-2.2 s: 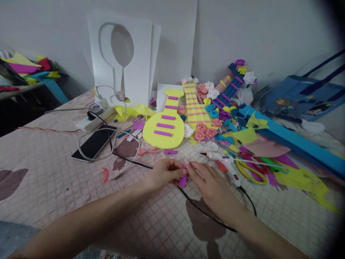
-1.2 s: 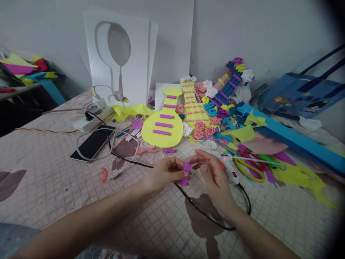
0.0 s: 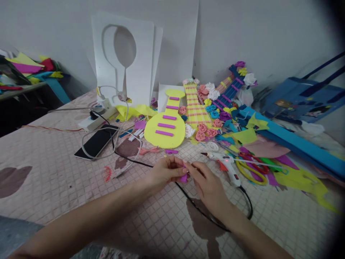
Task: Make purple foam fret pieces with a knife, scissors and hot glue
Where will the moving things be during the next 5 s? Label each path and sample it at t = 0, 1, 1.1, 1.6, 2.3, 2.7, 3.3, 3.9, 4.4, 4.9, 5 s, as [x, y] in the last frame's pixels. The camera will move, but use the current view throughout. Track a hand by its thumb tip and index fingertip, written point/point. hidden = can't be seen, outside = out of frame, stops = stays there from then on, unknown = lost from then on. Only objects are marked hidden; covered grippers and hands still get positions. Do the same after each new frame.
small purple foam piece: [184, 173] [186, 165] [188, 167] [193, 171] [194, 169] [193, 169] [192, 171] [184, 171] [186, 169] [182, 160] [181, 160]
white hot glue gun: [226, 163] [226, 163] [226, 163] [226, 163] [226, 163] [226, 163] [226, 163] [226, 163] [227, 164] [238, 152] [238, 153]
left hand: [190, 171]/[185, 167] [193, 173]/[187, 167] [194, 175]/[189, 167] [192, 173]/[188, 172] [195, 174]/[190, 167] [192, 174]/[190, 169] [192, 173]/[193, 171] [191, 165]/[186, 167] [192, 166]/[185, 167] [186, 160]/[181, 160] [186, 160]/[180, 160]
right hand: [198, 177]/[183, 163] [188, 175]/[191, 170] [190, 175]/[191, 172] [194, 174]/[193, 171] [195, 174]/[198, 163] [194, 175]/[195, 169] [196, 171]/[196, 172] [196, 179]/[185, 163] [233, 168]/[240, 171] [241, 164]/[243, 164] [239, 165]/[237, 164]

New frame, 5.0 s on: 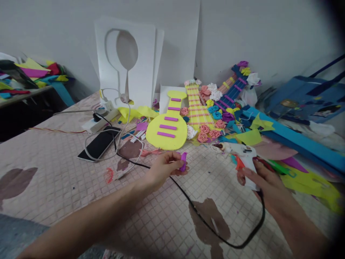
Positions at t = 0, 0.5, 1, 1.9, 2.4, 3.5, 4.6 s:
small purple foam piece: [183, 162] [183, 162] [183, 163] [183, 162] [188, 167] [190, 169] [191, 171]
white hot glue gun: [242, 155] [232, 164] [221, 172] [231, 163] [229, 166] stops
left hand: [188, 162]/[182, 162] [187, 161]/[181, 162] [188, 164]/[181, 163] [188, 163]/[181, 164] [194, 169]/[186, 168] [195, 173]/[189, 172] [196, 173]/[189, 171]
right hand: [243, 168]/[241, 167] [228, 178]/[232, 191] [216, 184]/[212, 182] [227, 175]/[230, 177] [238, 169]/[238, 172] [198, 164]/[195, 166] [196, 161]/[193, 158]

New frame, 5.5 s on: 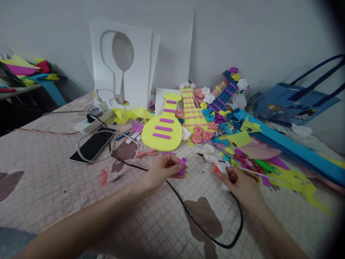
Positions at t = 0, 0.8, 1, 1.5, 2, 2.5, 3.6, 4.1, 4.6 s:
white hot glue gun: [220, 166] [225, 169] [226, 176] [220, 177] [221, 177] [225, 178] [224, 170] stops
left hand: [187, 167]/[180, 167] [182, 162]/[179, 156] [182, 162]/[180, 158] [183, 163]/[181, 161] [183, 163]/[180, 161] [182, 163]/[180, 161] [184, 168]/[183, 166] [186, 169]/[186, 168] [188, 171]/[188, 171]
right hand: [220, 174]/[228, 177] [226, 180]/[217, 185] [215, 190]/[212, 187] [211, 188]/[209, 185] [212, 189]/[211, 186] [213, 190]/[213, 187] [200, 174]/[183, 161] [194, 161]/[189, 153] [196, 162]/[190, 159]

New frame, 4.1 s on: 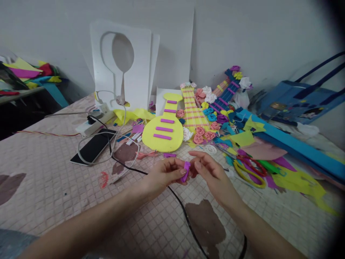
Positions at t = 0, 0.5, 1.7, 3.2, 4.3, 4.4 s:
small purple foam piece: [186, 171] [188, 173] [191, 174] [168, 168] stops
left hand: [188, 172]/[188, 171] [190, 174]/[190, 173] [190, 176]/[183, 170] [173, 157]/[175, 155] [173, 166]/[174, 167] [175, 162]/[173, 165]
right hand: [196, 164]/[191, 155] [199, 164]/[192, 160] [197, 168]/[197, 162] [205, 165]/[185, 166] [205, 168]/[201, 178] [194, 171]/[192, 170]

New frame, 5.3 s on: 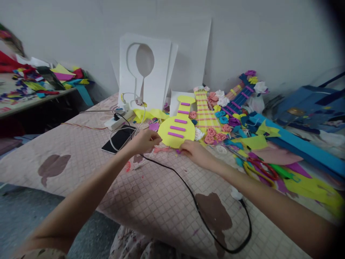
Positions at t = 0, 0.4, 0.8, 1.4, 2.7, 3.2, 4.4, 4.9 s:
white charging cable: [123, 137] [123, 137] [123, 137] [123, 138] [124, 139] [126, 138] [99, 155] [88, 157]
left hand: [160, 141]/[159, 144] [155, 142]/[153, 147] [157, 151]/[160, 150] [159, 151]/[160, 149] [137, 164]/[138, 164] [142, 165]/[141, 164] [8, 146]/[16, 149] unknown
right hand: [183, 151]/[181, 154] [179, 153]/[176, 155] [169, 148]/[168, 151] [158, 185]/[157, 190] [300, 137]/[297, 147] [279, 133]/[281, 142] [169, 147]/[170, 150] [171, 142]/[172, 144]

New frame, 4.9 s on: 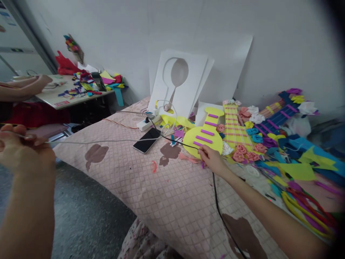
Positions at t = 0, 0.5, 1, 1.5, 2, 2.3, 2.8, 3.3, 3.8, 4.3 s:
white charging cable: [124, 151] [114, 151] [134, 146] [125, 137] [119, 136] stops
right hand: [200, 151]/[200, 154] [193, 158]/[193, 160] [186, 155]/[184, 157] [181, 151]/[176, 148] [149, 153]/[135, 144] [149, 153]/[132, 142] [147, 155]/[129, 142] [144, 156]/[128, 141] [144, 157]/[127, 143] [144, 160]/[128, 143]

